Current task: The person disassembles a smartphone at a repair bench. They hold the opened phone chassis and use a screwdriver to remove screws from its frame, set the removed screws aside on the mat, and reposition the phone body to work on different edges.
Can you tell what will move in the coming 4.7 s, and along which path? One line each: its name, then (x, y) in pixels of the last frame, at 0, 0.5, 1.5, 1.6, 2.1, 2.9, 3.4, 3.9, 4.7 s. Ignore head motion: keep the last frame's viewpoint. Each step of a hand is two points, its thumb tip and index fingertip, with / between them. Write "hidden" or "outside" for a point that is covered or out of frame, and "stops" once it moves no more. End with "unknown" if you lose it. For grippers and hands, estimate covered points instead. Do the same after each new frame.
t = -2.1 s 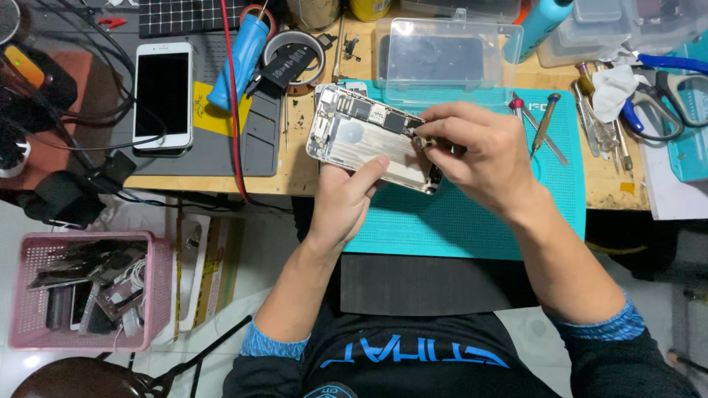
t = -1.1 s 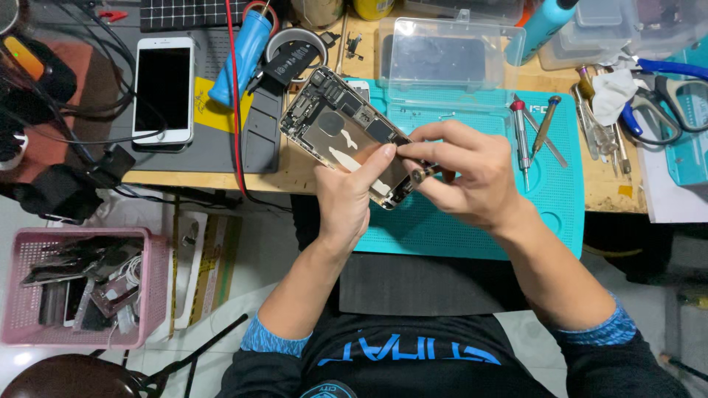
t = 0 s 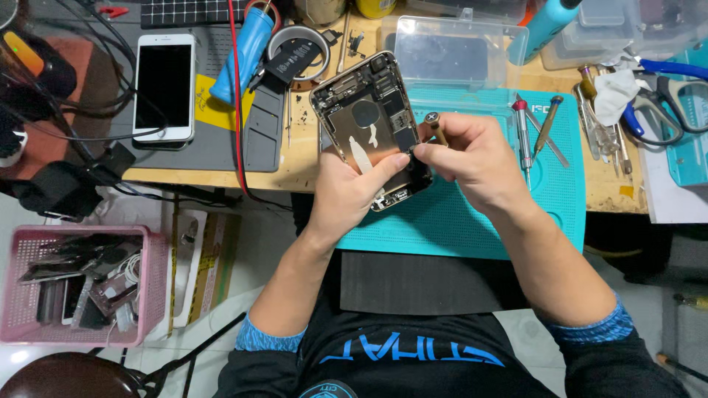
opened phone chassis: (371, 130) (374, 131) (363, 126) (364, 127) (366, 127) (368, 124) (344, 117) (349, 124) (350, 128)
brass precision screwdriver: (439, 135) (437, 129) (435, 135) (434, 137) (435, 140) (436, 128) (423, 145) (425, 150) (423, 154)
left hand: (403, 160)/(405, 141) (405, 157)/(407, 132) (397, 155)/(399, 141) (398, 154)/(396, 140) (400, 156)/(397, 142) (395, 147)/(395, 132) (381, 132)/(379, 123) (383, 133)/(383, 126) (379, 141)/(383, 138)
right hand: (419, 151)/(416, 144) (417, 152)/(412, 137) (415, 154)/(409, 138) (414, 155)/(410, 139) (413, 154)/(417, 153) (416, 139)/(410, 135) (393, 154)/(410, 142) (402, 145)/(411, 137) (407, 144)/(412, 137)

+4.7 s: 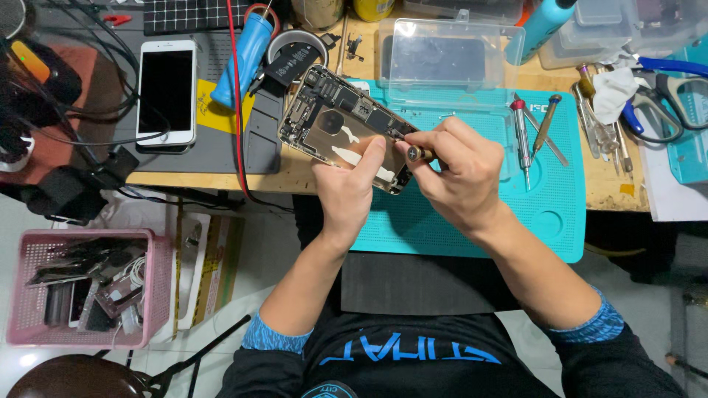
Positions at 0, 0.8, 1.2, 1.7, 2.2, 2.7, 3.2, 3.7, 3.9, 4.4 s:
opened phone chassis: (350, 129) (352, 132) (348, 132) (360, 134) (362, 136) (369, 137) (361, 140) (361, 138) (358, 135) (350, 131)
brass precision screwdriver: (423, 155) (420, 156) (431, 147) (441, 133) (444, 130) (450, 128) (458, 136) (455, 133) (450, 134) (445, 134)
left hand: (379, 142)/(383, 139) (381, 143)/(386, 139) (386, 141)/(384, 131) (396, 149)/(390, 134) (380, 141)/(377, 124) (378, 140)/(380, 122) (398, 156)/(393, 138) (399, 154)/(394, 139) (389, 148)/(386, 129) (383, 137)/(374, 123)
right hand: (406, 145)/(411, 138) (410, 149)/(412, 143) (405, 144)/(416, 134) (414, 141)/(413, 140) (424, 146)/(410, 135) (434, 143)/(416, 135) (418, 147)/(422, 146) (418, 143)/(421, 145) (426, 148)/(417, 143) (422, 150)/(417, 146)

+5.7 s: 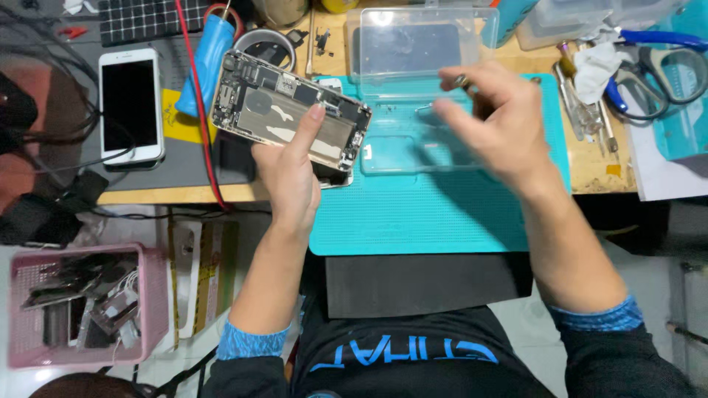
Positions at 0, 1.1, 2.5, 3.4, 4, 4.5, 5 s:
opened phone chassis: (291, 113) (443, 130) (396, 152) (365, 152) (342, 144) stops
brass precision screwdriver: (473, 95) (514, 143) (506, 127) (521, 107) (520, 105) (477, 105) (516, 88)
left hand: (317, 112)/(300, 94) (272, 119)/(274, 100) (404, 195)/(395, 109) (363, 191)/(362, 118) (342, 182)/(342, 114) (386, 188)/(376, 105) (386, 187)/(374, 105)
right hand: (439, 106)/(445, 74) (486, 174)/(500, 73) (468, 144)/(474, 87) (493, 122)/(498, 108) (495, 118)/(503, 106) (464, 116)/(466, 101) (497, 96)/(503, 93)

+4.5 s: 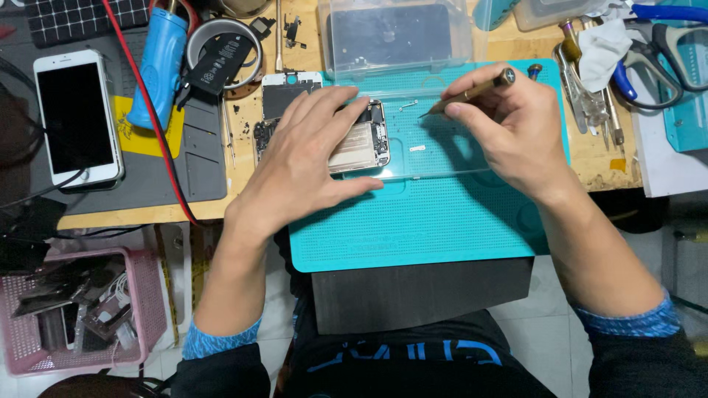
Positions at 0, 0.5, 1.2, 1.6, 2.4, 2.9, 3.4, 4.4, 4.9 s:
opened phone chassis: (322, 140) (321, 139) (322, 150) (333, 171) (305, 171) (371, 191) (399, 193) (389, 186) (387, 190)
brass precision screwdriver: (470, 94) (513, 72) (519, 90) (520, 91) (450, 159) (446, 125) (543, 83) (499, 58) (506, 82)
clear hinged plastic box: (405, 88) (405, 88) (405, 88) (405, 88) (403, 84) (394, 61) (398, 68) stops
left hand: (374, 188)/(359, 99) (374, 186)/(357, 99) (366, 195)/(363, 103) (383, 206)/(385, 128) (347, 195)/(346, 119) (407, 224)/(420, 154) (444, 226)/(449, 157) (418, 219)/(420, 151) (415, 161)/(399, 122)
right hand: (455, 106)/(458, 89) (491, 82)/(499, 78) (501, 97)/(505, 93) (500, 100)/(503, 95) (440, 164)/(438, 153) (435, 134)/(436, 121) (553, 58)/(514, 85) (482, 65)/(487, 57) (486, 92)/(495, 80)

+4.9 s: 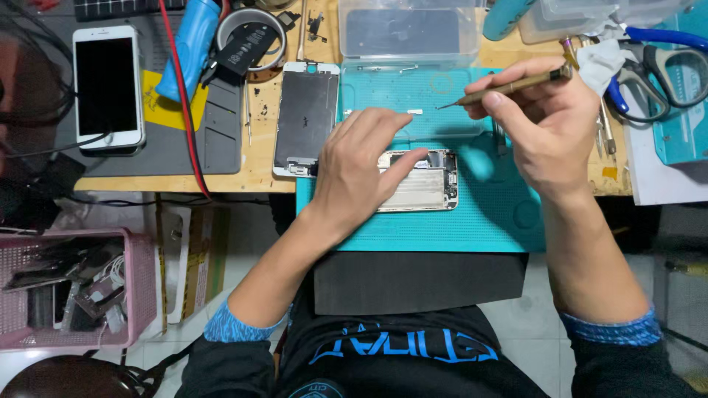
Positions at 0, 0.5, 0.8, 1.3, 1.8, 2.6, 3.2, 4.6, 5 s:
brass precision screwdriver: (509, 88) (502, 93) (510, 84) (495, 71) (492, 94) (490, 99) (506, 98) (486, 153) (479, 156)
left hand: (420, 157)/(408, 118) (428, 132)/(422, 119) (421, 126)/(413, 122) (418, 123)/(411, 119) (422, 125)/(416, 120) (423, 125)/(417, 119) (430, 135)/(426, 116) (425, 221)/(436, 173) (424, 216)/(435, 179)
right hand: (490, 97)/(499, 86) (489, 99)/(492, 92) (498, 87)/(498, 80) (481, 73)/(480, 73) (472, 102)/(499, 80) (466, 106)/(491, 92) (484, 103)/(512, 85) (467, 165)/(503, 120) (462, 168)/(488, 124)

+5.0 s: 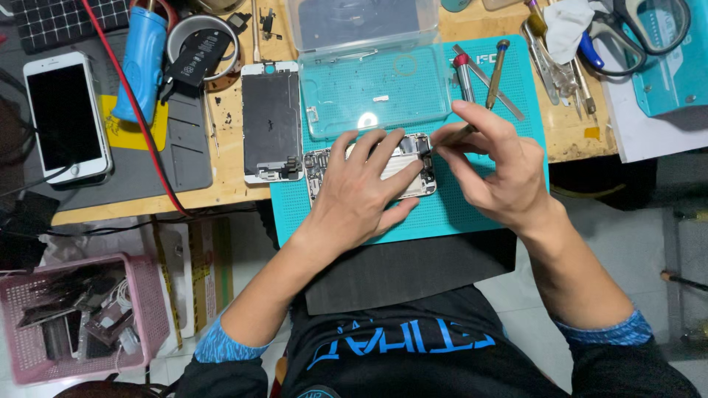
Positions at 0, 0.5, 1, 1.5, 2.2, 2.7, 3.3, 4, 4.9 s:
right hand: (443, 150)/(460, 101) (444, 151)/(462, 104) (445, 148)/(462, 106) (448, 150)/(463, 107) (445, 151)/(458, 110) (446, 151)/(460, 109) (445, 151)/(458, 110) (442, 151)/(460, 108) (438, 142)/(442, 99)

